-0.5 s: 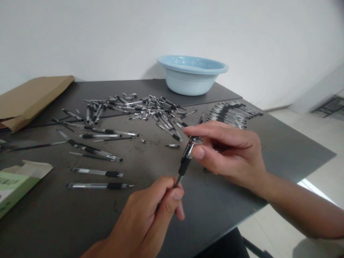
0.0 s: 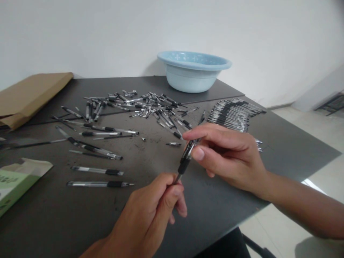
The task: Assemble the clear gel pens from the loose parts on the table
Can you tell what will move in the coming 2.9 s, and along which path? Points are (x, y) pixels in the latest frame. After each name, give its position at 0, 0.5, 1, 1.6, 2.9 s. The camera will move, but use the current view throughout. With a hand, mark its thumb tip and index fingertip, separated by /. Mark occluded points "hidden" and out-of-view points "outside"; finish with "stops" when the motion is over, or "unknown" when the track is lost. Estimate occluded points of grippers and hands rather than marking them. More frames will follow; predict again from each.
clear gel pen with black grip: (178, 178) (181, 176) (260, 187) (245, 176) (232, 185)
clear pen cap with black clip: (189, 149) (191, 142) (233, 182) (224, 173) (208, 181)
left hand: (179, 184)/(184, 199) (178, 186)/(187, 191) (165, 165)/(173, 165) (172, 174)/(175, 168) (189, 197)/(185, 214)
right hand: (190, 157)/(179, 143) (183, 184)/(171, 167) (246, 192)/(238, 179) (246, 185)/(236, 173) unknown

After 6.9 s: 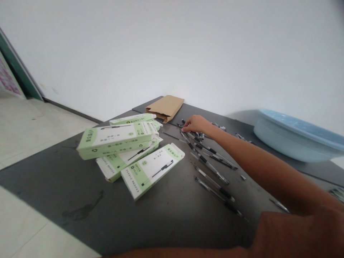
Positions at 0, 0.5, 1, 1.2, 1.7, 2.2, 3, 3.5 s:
clear pen barrel with black grip: hidden hidden hidden hidden outside (337, 235) (322, 225) (328, 242)
black ink refill: (177, 127) (180, 128) (185, 124) (204, 115) hidden hidden hidden hidden
right hand: (184, 130)/(185, 127) (183, 131)/(184, 128) (185, 124)/(187, 123) (206, 118)/(206, 123) unknown

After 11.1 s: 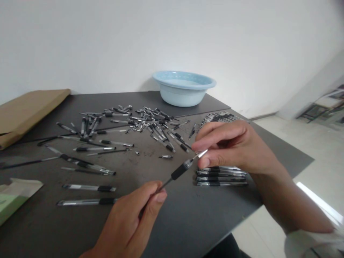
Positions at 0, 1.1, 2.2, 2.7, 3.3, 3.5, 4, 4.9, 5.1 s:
clear pen barrel with black grip: (167, 183) (169, 182) (170, 189) (170, 187) (171, 188) (175, 190) (174, 189) (172, 187) (171, 187)
silver cone pen tip: (203, 153) (206, 149) (187, 160) (176, 158) (173, 159) (185, 158) (179, 157) (179, 155) (177, 156)
left hand: (162, 192)/(165, 200) (164, 191)/(166, 203) (167, 202)/(177, 199) (171, 198)/(179, 206) (174, 198)/(180, 211) (175, 200)/(181, 214) (174, 199)/(180, 217) (174, 198)/(176, 218) (174, 197)/(177, 218)
right hand: (198, 170)/(193, 149) (205, 157)/(197, 144) (180, 176)/(179, 164) (176, 172)/(155, 165) (169, 169)/(159, 164) (172, 175)/(168, 164) (172, 166)/(161, 164) (173, 162)/(161, 160) (172, 163)/(162, 161)

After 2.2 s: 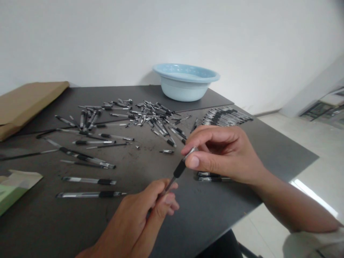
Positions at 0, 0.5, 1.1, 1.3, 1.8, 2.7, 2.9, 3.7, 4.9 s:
clear pen barrel with black grip: (171, 183) (171, 181) (172, 182) (176, 184) (175, 183) (173, 181) (172, 181) (172, 181) (167, 192)
silver cone pen tip: (190, 153) (177, 152) (175, 153) (188, 151) (181, 151) (181, 149) (179, 149) (179, 150) (174, 171)
left hand: (168, 196)/(178, 193) (172, 192)/(180, 200) (175, 192)/(181, 205) (176, 194)/(182, 208) (175, 193)/(181, 211) (175, 192)/(177, 211) (175, 191)/(177, 211) (174, 192)/(178, 211) (174, 195)/(180, 202)
right hand: (182, 170)/(182, 157) (179, 165)/(155, 156) (171, 162)/(160, 156) (174, 168)/(170, 157) (174, 159)/(162, 157) (174, 154)/(162, 152) (174, 156)/(163, 153) (175, 157)/(160, 156) (170, 179)/(159, 178)

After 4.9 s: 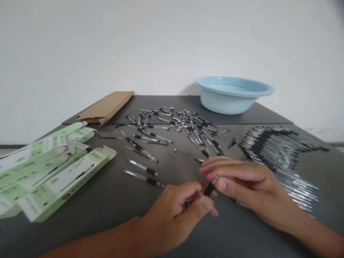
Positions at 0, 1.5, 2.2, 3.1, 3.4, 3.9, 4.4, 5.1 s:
clear pen barrel with black grip: (205, 196) (202, 193) (215, 192) (214, 195) (194, 190) (191, 192) (191, 190) (194, 192)
silver cone pen tip: (216, 179) (214, 179) (228, 182) (227, 184) (209, 178) (209, 185) (208, 183) (212, 186)
clear pen cap with black clip: hidden hidden hidden (177, 124) (206, 138) (226, 176) stops
left hand: (213, 202)/(215, 212) (202, 202)/(203, 204) (207, 205)/(208, 203) (209, 210)/(208, 206) (197, 198)/(192, 206) (198, 191)/(199, 210) (197, 189)/(204, 199) (200, 191)/(208, 205)
right hand: (214, 185)/(206, 180) (183, 131)/(182, 130) (176, 130)/(175, 127) (177, 126)/(177, 125) (206, 144)/(207, 139) (231, 193)/(235, 177) (232, 183)/(226, 171) (232, 182)/(224, 171)

